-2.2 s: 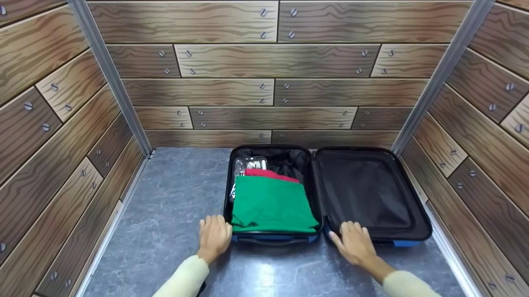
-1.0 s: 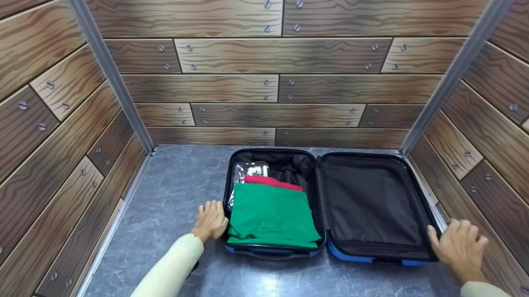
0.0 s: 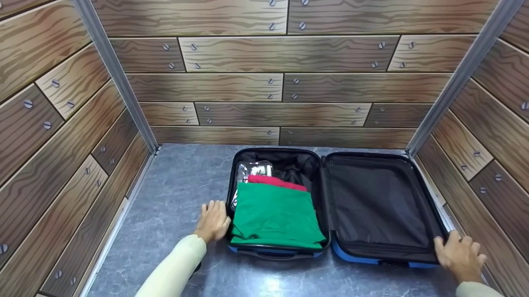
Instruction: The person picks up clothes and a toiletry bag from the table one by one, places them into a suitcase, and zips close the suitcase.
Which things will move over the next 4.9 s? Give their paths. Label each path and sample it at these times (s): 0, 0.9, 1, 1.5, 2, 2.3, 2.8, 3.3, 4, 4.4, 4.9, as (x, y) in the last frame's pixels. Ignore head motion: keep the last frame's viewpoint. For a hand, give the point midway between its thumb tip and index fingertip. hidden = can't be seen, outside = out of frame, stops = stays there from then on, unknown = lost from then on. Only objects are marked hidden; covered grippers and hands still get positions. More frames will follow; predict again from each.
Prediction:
blue hard-shell suitcase: (330, 206) (332, 208) (333, 208) (335, 206) (337, 203) (337, 200) (337, 197) (335, 194) (334, 191) (330, 189) (326, 187)
right hand: (446, 238) (449, 233) (449, 232) (453, 225) (457, 219) (460, 208) (460, 194) (453, 184) (439, 175) (426, 171) (413, 169)

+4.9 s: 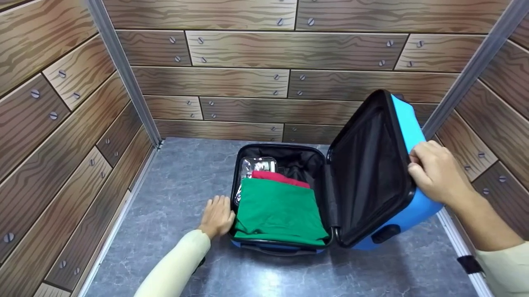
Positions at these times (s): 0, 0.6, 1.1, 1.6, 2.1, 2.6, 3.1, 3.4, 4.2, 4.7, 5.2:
blue hard-shell suitcase: (334, 183) (327, 181) (319, 180) (309, 180) (306, 183) (304, 185) (303, 184) (301, 181) (291, 179) (285, 183) (282, 187)
left hand: (240, 210) (240, 210) (240, 209) (240, 211) (239, 211) (245, 200) (289, 181) (277, 172) (245, 174) (235, 193) (232, 213)
right hand: (419, 168) (400, 168) (380, 169) (354, 172) (348, 170) (333, 173) (326, 181) (323, 192) (348, 209) (346, 212) (340, 217)

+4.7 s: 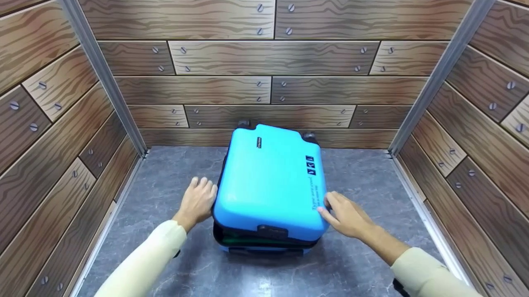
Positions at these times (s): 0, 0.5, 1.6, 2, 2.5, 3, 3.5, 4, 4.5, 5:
left hand: (221, 197) (220, 218) (260, 201) (268, 203) (273, 214) (273, 215) (269, 207) (269, 205) (266, 205) (248, 198)
right hand: (329, 211) (324, 216) (330, 221) (323, 223) (330, 231) (331, 245) (318, 257) (308, 260) (297, 260) (285, 261)

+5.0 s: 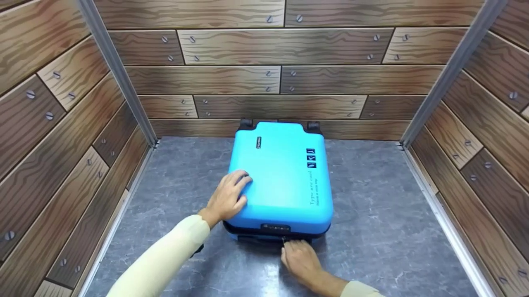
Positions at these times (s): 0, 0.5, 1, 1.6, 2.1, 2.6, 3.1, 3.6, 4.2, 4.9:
left hand: (257, 188) (257, 189) (255, 192) (233, 214) (246, 241) (264, 242) (263, 241) (263, 241) (241, 241) (234, 231)
right hand: (293, 250) (271, 250) (265, 250) (286, 219) (294, 200) (294, 200) (294, 200) (293, 200) (293, 200) (273, 217)

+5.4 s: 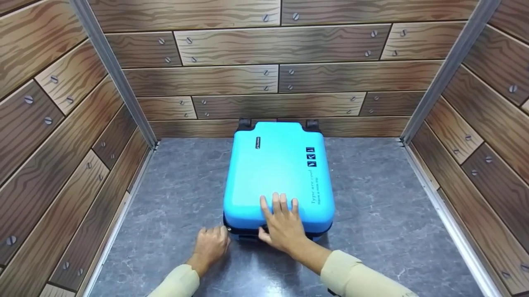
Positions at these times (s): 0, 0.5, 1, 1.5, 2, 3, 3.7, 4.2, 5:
blue hard-shell suitcase: (279, 179) (281, 182) (287, 183) (292, 185) (298, 190) (296, 194) stops
left hand: (233, 234) (230, 227) (235, 219) (239, 214) (244, 210) (261, 228) (259, 222) (248, 215) (237, 207)
right hand: (269, 215) (273, 219) (283, 222) (293, 226) (308, 231) (333, 220) (289, 213) stops

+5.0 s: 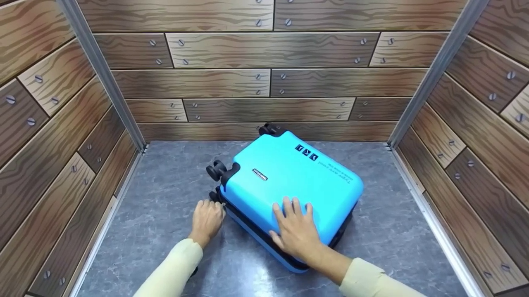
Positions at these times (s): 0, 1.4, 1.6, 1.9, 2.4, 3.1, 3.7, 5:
blue hard-shell suitcase: (288, 198) (303, 188) (304, 189) stops
left hand: (229, 211) (264, 240) (264, 241) (257, 237) (244, 226) (242, 223) (240, 217) (238, 220)
right hand: (281, 220) (264, 203) (261, 200) (263, 200) (262, 201) (263, 202) (263, 202) (251, 215)

